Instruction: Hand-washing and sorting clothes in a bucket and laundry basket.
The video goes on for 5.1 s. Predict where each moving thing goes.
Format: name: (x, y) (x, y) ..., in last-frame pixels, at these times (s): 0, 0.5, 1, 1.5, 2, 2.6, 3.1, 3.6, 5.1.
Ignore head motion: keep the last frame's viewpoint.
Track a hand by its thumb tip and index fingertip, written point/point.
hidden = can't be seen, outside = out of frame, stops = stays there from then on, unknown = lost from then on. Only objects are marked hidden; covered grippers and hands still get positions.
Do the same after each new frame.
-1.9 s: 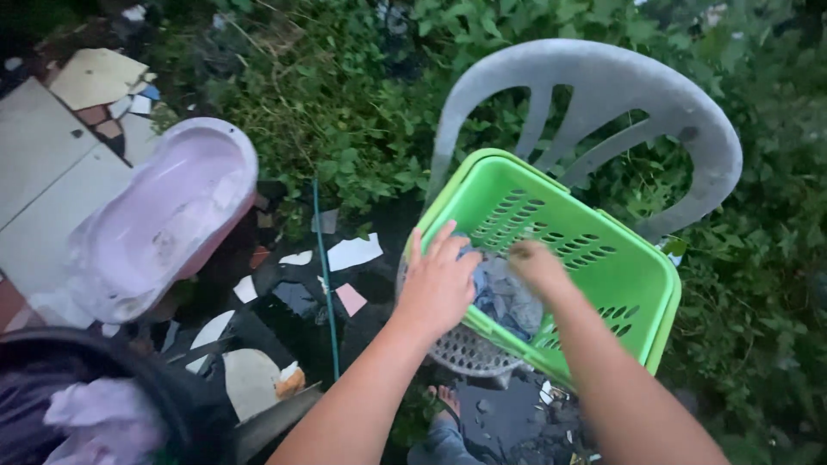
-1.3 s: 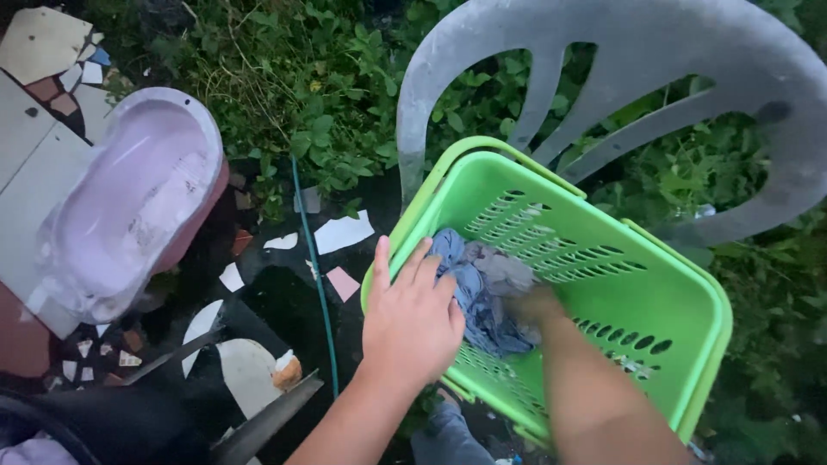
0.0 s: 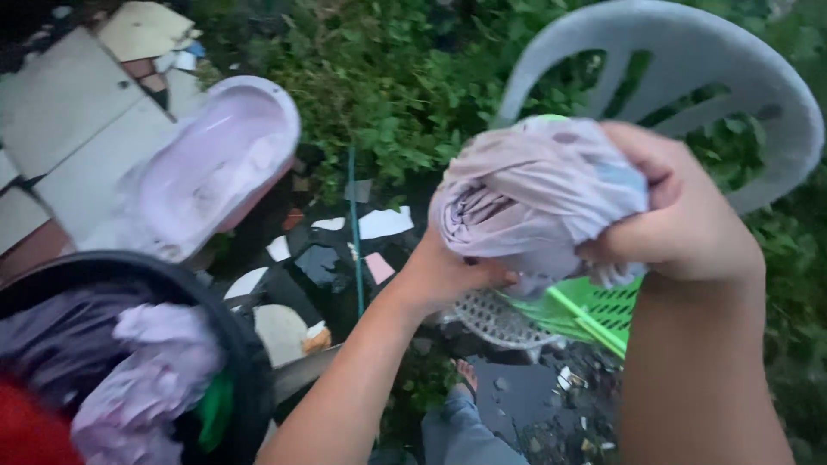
green plastic laundry basket: (581, 304) (581, 304) (581, 304) (581, 304) (581, 304) (581, 304) (601, 257) (588, 276) (557, 217)
light grey-lilac garment: (536, 200) hidden outside outside outside stops
blue checked garment: (529, 257) (529, 257) (529, 257) (529, 257) (529, 257) (529, 257) (513, 286) (509, 306) outside
left hand: (514, 281)/(471, 178) (177, 280)/(180, 231) outside (165, 458)/(123, 433) (215, 339)/(194, 305) (514, 239)/(531, 216) (498, 247)/(497, 234) (494, 245)/(499, 231) outside
right hand: (595, 252)/(552, 167) (308, 301)/(271, 152) (98, 349)/(99, 322) (182, 407)/(146, 375) (247, 301)/(231, 272) (579, 207)/(575, 204) (469, 307)/(473, 278) (506, 300)/(499, 298) (61, 463)/outside

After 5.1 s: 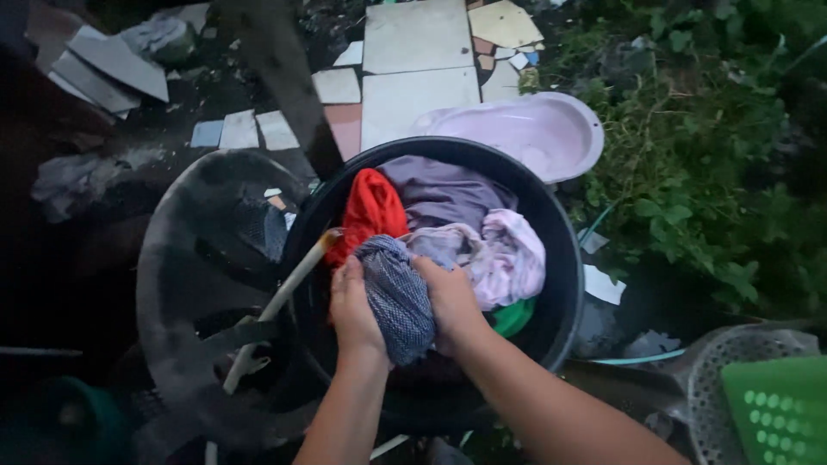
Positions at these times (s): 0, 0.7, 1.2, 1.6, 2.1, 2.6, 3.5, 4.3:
light grey-lilac garment: (439, 245) (418, 253) (427, 259) (444, 274) (430, 292) (435, 287) (448, 330) (423, 281)
blue checked garment: (397, 297) (397, 333) (416, 355) (445, 369) stops
left hand: (348, 262)/(365, 254) (353, 270)/(327, 242) (399, 325)/(400, 269) (389, 321)/(396, 286) (408, 361)/(403, 363) (426, 295)/(405, 287) (386, 323)/(376, 326) (407, 285)/(396, 296)
right hand: (414, 257)/(400, 265) (399, 345)/(395, 285) (410, 350)/(414, 304) (430, 354)/(421, 319) (430, 313)/(434, 292) (437, 308)/(461, 294) (440, 303)/(448, 293) (464, 286)/(458, 284)

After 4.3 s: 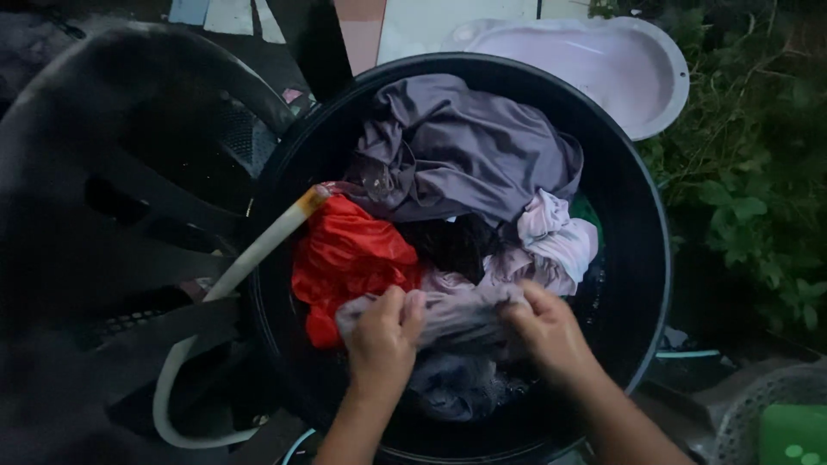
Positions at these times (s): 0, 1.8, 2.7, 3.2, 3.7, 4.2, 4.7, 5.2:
light grey-lilac garment: (455, 313) (411, 249) (488, 89) (429, 238) (454, 191) (438, 264) (433, 291) (444, 303)
left hand: (426, 294)/(407, 301) (389, 279)/(369, 242) (376, 245)/(374, 209) (402, 214)/(381, 167) (356, 205)/(365, 200) (404, 261)/(396, 232) (413, 283)/(399, 255) (406, 276)/(404, 254)
right hand: (501, 307)/(492, 299) (411, 277)/(427, 253) unknown

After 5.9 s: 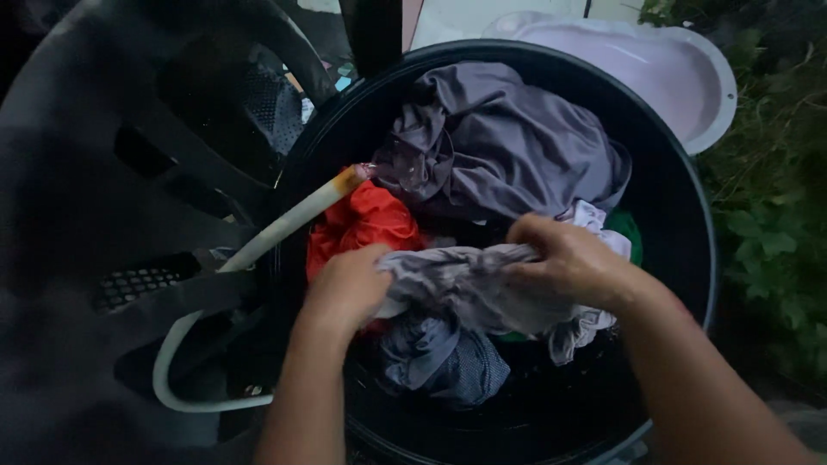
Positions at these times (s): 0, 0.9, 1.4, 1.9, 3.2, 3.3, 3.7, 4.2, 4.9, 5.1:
light grey-lilac garment: (465, 284) (436, 283) (441, 274) (499, 285) hidden outside outside outside outside outside
left hand: (390, 277)/(391, 265) (413, 278)/(404, 267) (407, 269)/(404, 266) (521, 305)/(514, 275) unknown
right hand: (508, 276)/(513, 246) (469, 285)/(482, 287) (469, 266)/(479, 262) (454, 329)/(472, 276) unknown

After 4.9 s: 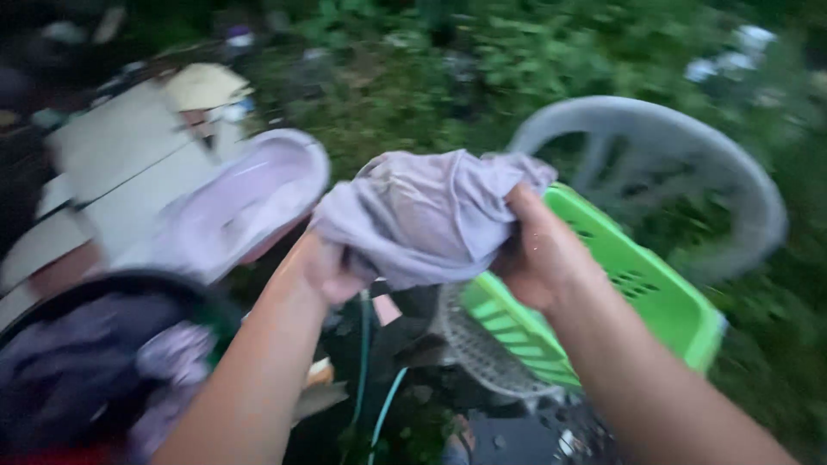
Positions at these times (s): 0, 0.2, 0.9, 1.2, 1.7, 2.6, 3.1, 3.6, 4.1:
green plastic laundry basket: (601, 297) (601, 297) (601, 297) (601, 297) (572, 296) (543, 301) (460, 282) (348, 164) (315, 172)
light grey-lilac garment: (426, 217) (255, 300) (140, 438) stops
left hand: (370, 198)/(405, 197) (178, 300)/(233, 280) outside (235, 401)/(204, 362) (428, 302)/(415, 262) (421, 281)/(411, 267) (368, 328)/(362, 318) (346, 266)/(357, 264) (326, 239)/(356, 239)
right hand: (500, 177)/(467, 175) (330, 234)/(305, 243) (206, 324)/(235, 305) (416, 256)/(451, 206) (523, 336)/(531, 329) (628, 342)/(640, 317) (489, 301)/(498, 276) (399, 278)/(393, 289) (381, 297)/(385, 299)

